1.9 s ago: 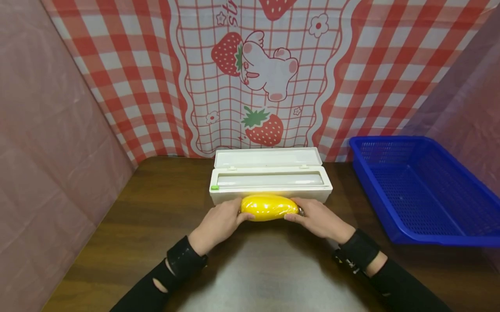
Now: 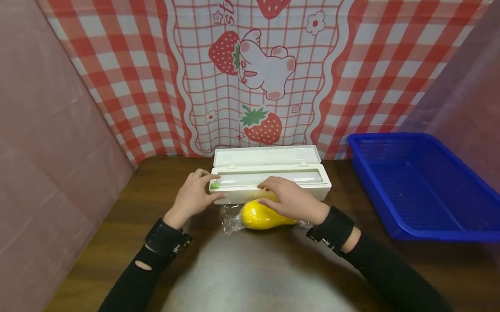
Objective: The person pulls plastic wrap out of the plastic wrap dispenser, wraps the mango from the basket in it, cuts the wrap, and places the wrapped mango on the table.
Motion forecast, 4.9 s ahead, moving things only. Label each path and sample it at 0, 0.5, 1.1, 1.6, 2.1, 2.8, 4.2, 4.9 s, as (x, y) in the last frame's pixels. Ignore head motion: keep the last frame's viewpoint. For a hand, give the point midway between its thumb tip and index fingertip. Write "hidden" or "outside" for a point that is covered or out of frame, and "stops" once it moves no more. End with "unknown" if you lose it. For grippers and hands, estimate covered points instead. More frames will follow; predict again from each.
green sliding cutter: (215, 185) (212, 186) hidden hidden (325, 182) hidden hidden hidden
left hand: (228, 185) (223, 187) (224, 187) (226, 186) (229, 187) (228, 190) (226, 227) (229, 232)
right hand: (263, 195) (220, 194) (220, 195) (229, 196) (330, 189) (317, 188) (306, 196) (300, 197)

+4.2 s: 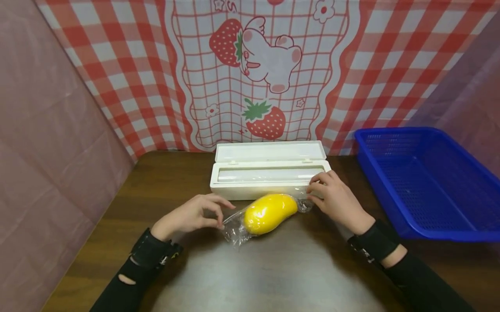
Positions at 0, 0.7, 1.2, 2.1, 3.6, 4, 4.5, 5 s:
left hand: (227, 226) (230, 232) (231, 238) (247, 236) (256, 192) (263, 198) stops
right hand: (311, 195) (304, 195) (308, 212) (302, 217) (296, 206) (296, 202) (283, 211) (284, 206)

